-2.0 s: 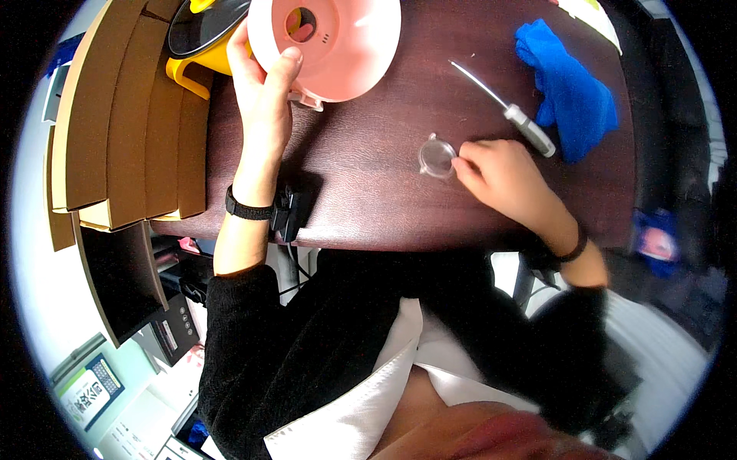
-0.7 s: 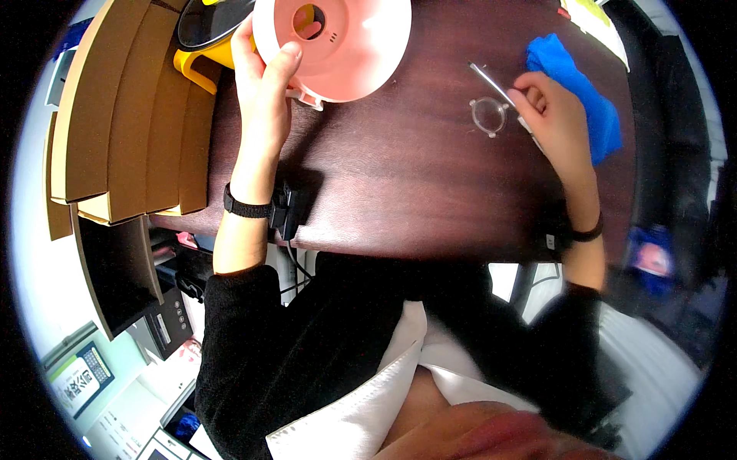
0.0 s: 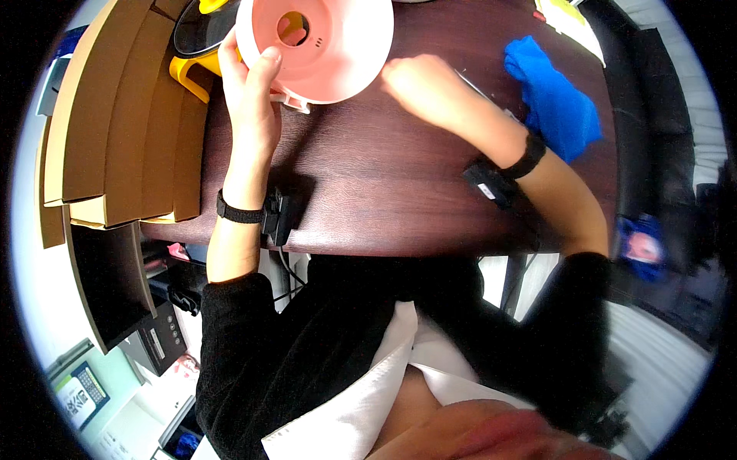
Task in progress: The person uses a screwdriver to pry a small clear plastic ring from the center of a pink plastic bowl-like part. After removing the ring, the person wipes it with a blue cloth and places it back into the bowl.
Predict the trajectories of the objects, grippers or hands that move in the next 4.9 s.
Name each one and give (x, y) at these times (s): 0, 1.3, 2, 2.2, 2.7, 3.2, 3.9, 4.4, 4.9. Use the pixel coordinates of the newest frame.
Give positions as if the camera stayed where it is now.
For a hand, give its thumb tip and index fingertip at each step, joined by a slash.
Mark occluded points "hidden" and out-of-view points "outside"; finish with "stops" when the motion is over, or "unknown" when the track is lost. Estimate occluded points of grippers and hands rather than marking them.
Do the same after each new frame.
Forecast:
pink plastic bowl: (316, 39) (349, 56) (323, 52) (325, 49) (351, 52) stops
clear plastic ring: (471, 116) (471, 116) (471, 116) (471, 116) (471, 116) (452, 119) (425, 125) (425, 123) (425, 120)
gray-handled screwdriver: (504, 115) (504, 115) (552, 108) (563, 110) (520, 65) (522, 43) stops
blue cloth: (555, 100) (555, 100) (555, 100) (555, 100) (555, 100) (584, 124) (585, 205) (475, 157) (508, 158)
tiny metal screw: (383, 79) (468, 53) stops
left hand: (273, 47)/(251, 22) (283, 34)/(303, 38) (265, 43)/(275, 53) (271, 43)/(271, 55) (441, 115)/(411, 69) (474, 132)/(466, 98) (410, 109)/(430, 125) stops
right hand: (396, 79)/(397, 72) (486, 53)/(486, 51) (519, 109)/(524, 103) (526, 96)/(527, 94) (492, 40)/(500, 47) (522, 67)/(539, 47) (604, 175)/(604, 156) (437, 151)/(435, 117) (443, 162)/(446, 127)

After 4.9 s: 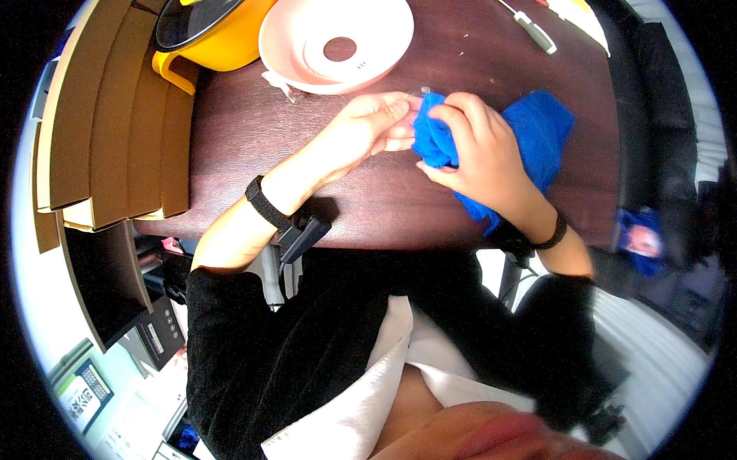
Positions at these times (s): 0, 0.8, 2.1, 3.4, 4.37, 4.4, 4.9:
clear plastic ring: (419, 106) (427, 110) hidden (437, 120) (439, 104) (444, 110) (417, 113)
blue cloth: (507, 149) (510, 150) (496, 158) (510, 157) (523, 161) stops
left hand: (404, 100)/(427, 110) (416, 113)/(433, 113) (426, 142)/(429, 139) (422, 131)/(443, 111) (412, 118)/(442, 96) (414, 122)/(442, 99) (409, 122)/(414, 100)
right hand: (438, 150)/(441, 114) (438, 153)/(433, 136) (445, 157)/(447, 126) (459, 143)/(472, 110) (438, 157)/(448, 135) (438, 157)/(447, 135) (450, 157)/(464, 127)

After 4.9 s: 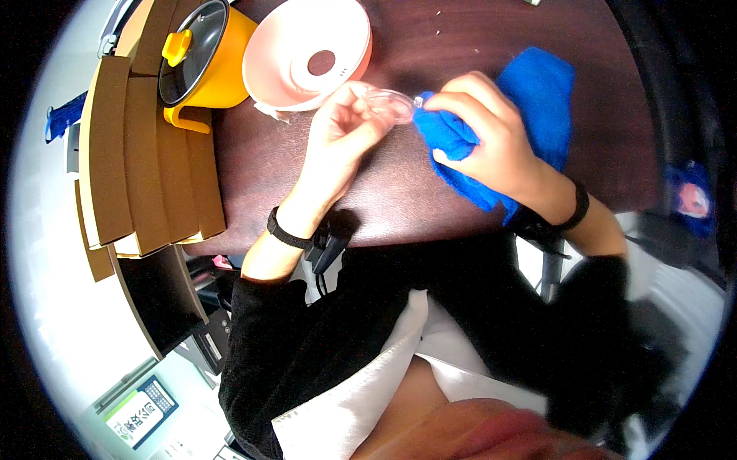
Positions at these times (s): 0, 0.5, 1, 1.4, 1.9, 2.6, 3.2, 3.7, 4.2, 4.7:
clear plastic ring: (390, 106) (401, 111) (407, 103) (435, 72) (469, 57) (459, 30) (466, 44) (462, 35) (453, 30) (457, 53)
blue cloth: (507, 129) (496, 129) (490, 130) (506, 115) (532, 102) (525, 100) stops
left hand: (386, 117)/(385, 94) (407, 125)/(403, 109) (407, 118)/(409, 91) (432, 86)/(448, 63) (467, 67)/(481, 48) (450, 29)/(459, 17) (459, 40)/(465, 30) (448, 33)/(456, 20) (442, 23)/(450, 11) (448, 41)/(458, 29)
right hand: (439, 141)/(437, 107) (431, 136)/(428, 111) (433, 142)/(430, 101) (462, 109)/(472, 71) (490, 85)/(509, 56) (485, 100)/(506, 54) (499, 75)/(519, 44) (470, 100)/(480, 65) (488, 84)/(502, 51) (481, 90)/(494, 50)

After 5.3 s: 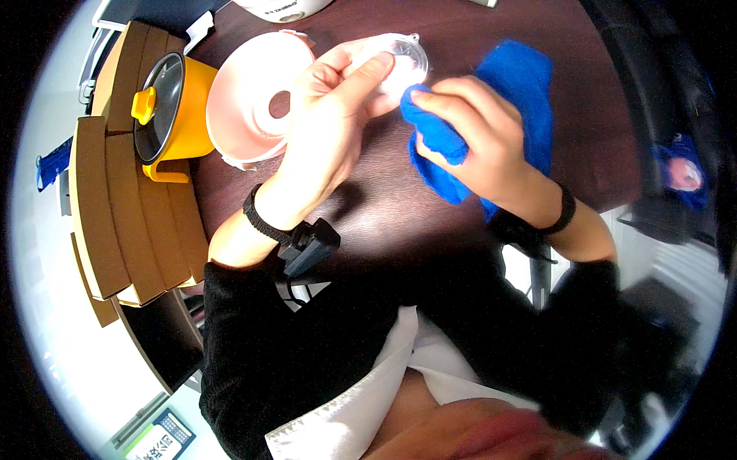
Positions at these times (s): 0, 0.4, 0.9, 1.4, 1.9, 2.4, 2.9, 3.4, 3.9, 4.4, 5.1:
clear plastic ring: (400, 64) (390, 67) (397, 62) (415, 65) (441, 62) (392, 44) (378, 68) (368, 50) (388, 84) (364, 79) (424, 125)
blue cloth: (478, 129) (483, 126) (483, 125) (480, 125) (479, 130) (476, 136) (446, 131) (453, 120) (470, 159) (522, 157) (467, 194)
left hand: (380, 56)/(392, 45) (375, 61)/(388, 46) (353, 35)/(401, 22) (351, 50)/(418, 26) (417, 108)/(423, 16) (393, 67)/(410, 15) (434, 120)/(427, 84) (380, 92)/(393, 89) (423, 147)/(410, 139) (415, 141)/(403, 138) (445, 171)/(432, 169)
right hand: (424, 129)/(421, 98) (432, 117)/(431, 87) (435, 115)/(434, 83) (431, 119)/(443, 93) (439, 113)/(459, 84) (459, 84)/(467, 71) (450, 141)/(436, 58) (486, 77)/(488, 70) (585, 154)/(556, 122) (657, 138)/(648, 137) (499, 112)/(497, 85)

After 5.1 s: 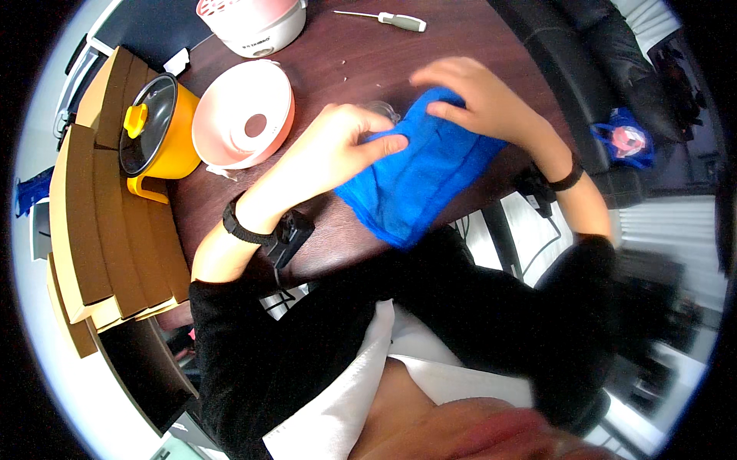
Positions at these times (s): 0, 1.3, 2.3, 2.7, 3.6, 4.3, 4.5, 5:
clear plastic ring: (380, 115) (390, 97) (402, 98) (405, 108) (356, 73) (374, 69) (378, 76) (383, 77)
blue cloth: (421, 167) (456, 136) (455, 139) (449, 154) (425, 120) (410, 134) (413, 134) (419, 123)
left hand: (401, 144)/(391, 151) (388, 118)/(389, 85) (394, 121)/(400, 105) (382, 137)/(399, 111) (360, 82)/(353, 59) (375, 74)/(374, 63) (380, 84)/(383, 81) (376, 91)/(384, 72)
right hand: (435, 101)/(430, 83) (500, 90)/(490, 85) (443, 124)/(449, 93) (415, 137)/(419, 124) (412, 79)/(418, 57) (389, 109)/(395, 93) (401, 92)/(407, 79) (405, 88)/(413, 68)

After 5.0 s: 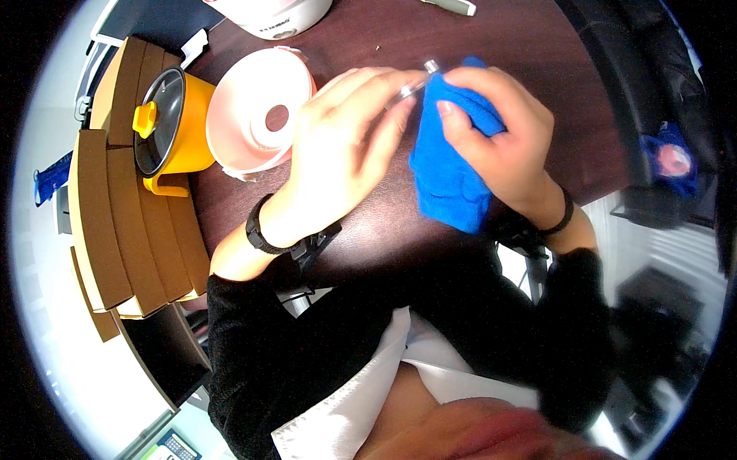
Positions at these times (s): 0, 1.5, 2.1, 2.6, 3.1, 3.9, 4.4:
clear plastic ring: (415, 86) (417, 104) (428, 106) (420, 101) (397, 89) (408, 84) (411, 95)
blue cloth: (455, 152) (457, 156) (442, 161) (448, 154) stops
left hand: (405, 104)/(416, 81) (400, 154)/(403, 127) (395, 147)/(416, 114) (398, 139)/(415, 115) (404, 110)/(398, 85) (398, 101)/(388, 87) (402, 110)/(412, 89)
right hand: (442, 103)/(453, 79) (430, 126)/(431, 109) (430, 150)/(433, 131) (434, 122)/(440, 101) (440, 109)/(449, 89) (428, 108)/(432, 90) (432, 121)/(433, 103)

